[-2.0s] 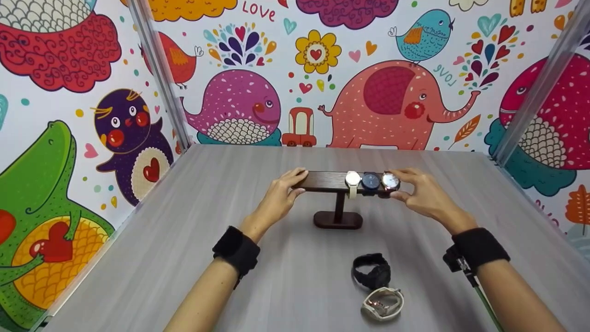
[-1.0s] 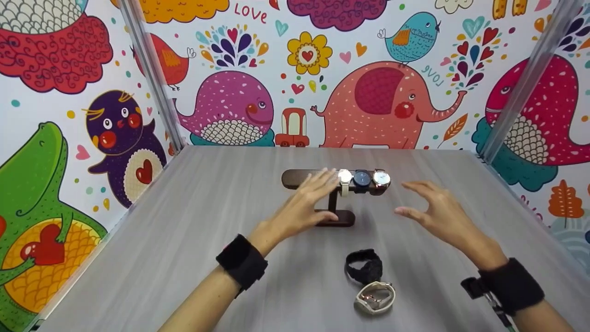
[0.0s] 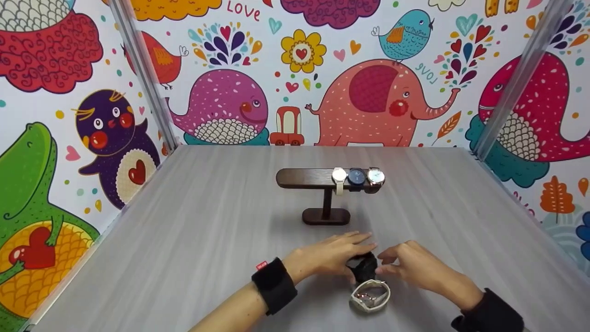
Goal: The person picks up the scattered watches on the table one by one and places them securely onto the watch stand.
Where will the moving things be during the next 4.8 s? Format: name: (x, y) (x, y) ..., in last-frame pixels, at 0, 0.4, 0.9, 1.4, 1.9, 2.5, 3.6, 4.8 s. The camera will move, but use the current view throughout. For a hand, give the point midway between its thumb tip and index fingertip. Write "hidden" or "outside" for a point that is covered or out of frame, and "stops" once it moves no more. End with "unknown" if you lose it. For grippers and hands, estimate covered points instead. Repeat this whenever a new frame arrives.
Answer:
black wristwatch: (363, 267) (363, 268) (363, 264) (333, 240) (291, 220) (266, 187) (281, 175) (298, 176)
left hand: (365, 268) (364, 272) (364, 267) (335, 245) (294, 225) (268, 193) (283, 180) (302, 182)
right hand: (375, 270) (372, 268) (366, 258) (365, 235) (383, 201) (379, 184) stops

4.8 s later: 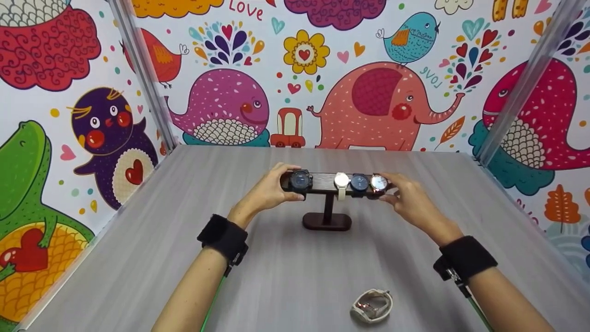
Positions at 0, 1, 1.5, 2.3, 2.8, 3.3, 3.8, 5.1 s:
black wristwatch: (300, 181) (317, 182) stops
white-faced metal wristwatch: (369, 308) (369, 308) (369, 308) (369, 308) (369, 308) (369, 308) (367, 301) (367, 294)
left hand: (303, 187) (319, 189) (323, 189) (324, 192) (355, 239) (366, 296) (361, 321) (354, 307)
right hand: (379, 191) (380, 191) (379, 190) (389, 197) (384, 249) (377, 299) (368, 318) (370, 297)

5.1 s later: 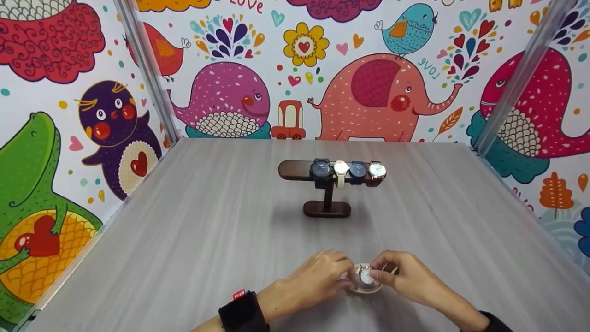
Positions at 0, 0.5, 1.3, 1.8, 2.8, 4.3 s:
white-faced metal wristwatch: (366, 276) (368, 273) (358, 262) (356, 254) (344, 242) (331, 229)
cream wristwatch: (363, 282) (361, 282) (349, 276) stops
left hand: (353, 287) (351, 280) (339, 276) (341, 254) (351, 244) (333, 232)
right hand: (368, 277) (369, 272) (363, 263) (360, 258) (348, 248) (339, 237)

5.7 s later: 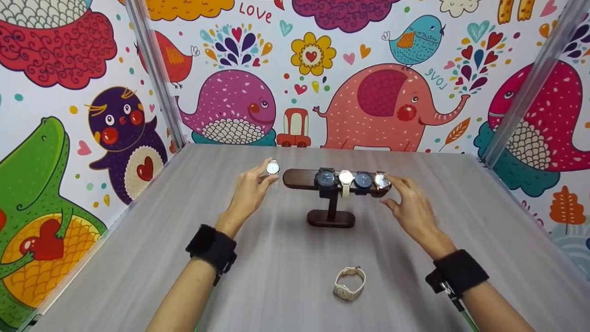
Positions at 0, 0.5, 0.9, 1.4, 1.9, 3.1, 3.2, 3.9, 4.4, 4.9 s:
white-faced metal wristwatch: (273, 168) (286, 174) (286, 175) (288, 175) (293, 175) (302, 176) (302, 176) (307, 176) stops
left hand: (275, 173) (287, 178) (288, 179) (290, 179) (296, 181) (305, 181) (306, 181) (312, 183) (327, 192) (344, 218)
right hand: (383, 191) (383, 193) (383, 195) (384, 196) (383, 196) (385, 196) (385, 196) (384, 196) (387, 197) (368, 223)

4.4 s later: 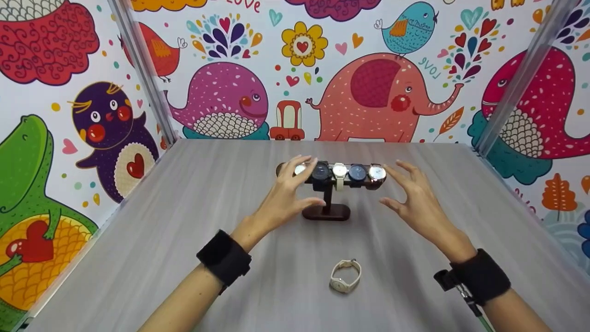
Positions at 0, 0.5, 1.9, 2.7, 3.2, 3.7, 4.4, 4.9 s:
cream wristwatch: (345, 278) (345, 278) (345, 278) (344, 269) (340, 247) (338, 240) (337, 239) (310, 224)
left hand: (321, 186) (338, 212) (341, 293) (340, 281) (341, 256) (341, 244) (340, 243) (313, 229)
right hand: (381, 189) (362, 216) (345, 290) (341, 281) (341, 254) (339, 247) (337, 249) (353, 222)

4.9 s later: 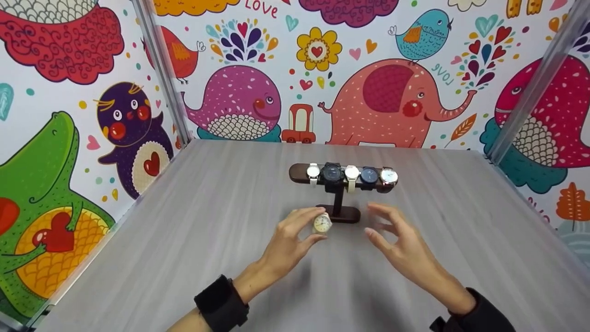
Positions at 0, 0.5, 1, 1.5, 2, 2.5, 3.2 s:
cream wristwatch: (322, 224) (290, 197) (279, 176) (289, 170) (293, 169) (295, 170) (300, 170)
left hand: (326, 229) (292, 202) (282, 179) (292, 173) (295, 172) (299, 173) (304, 174)
right hand: (365, 223) (395, 189) (396, 187) (392, 188) stops

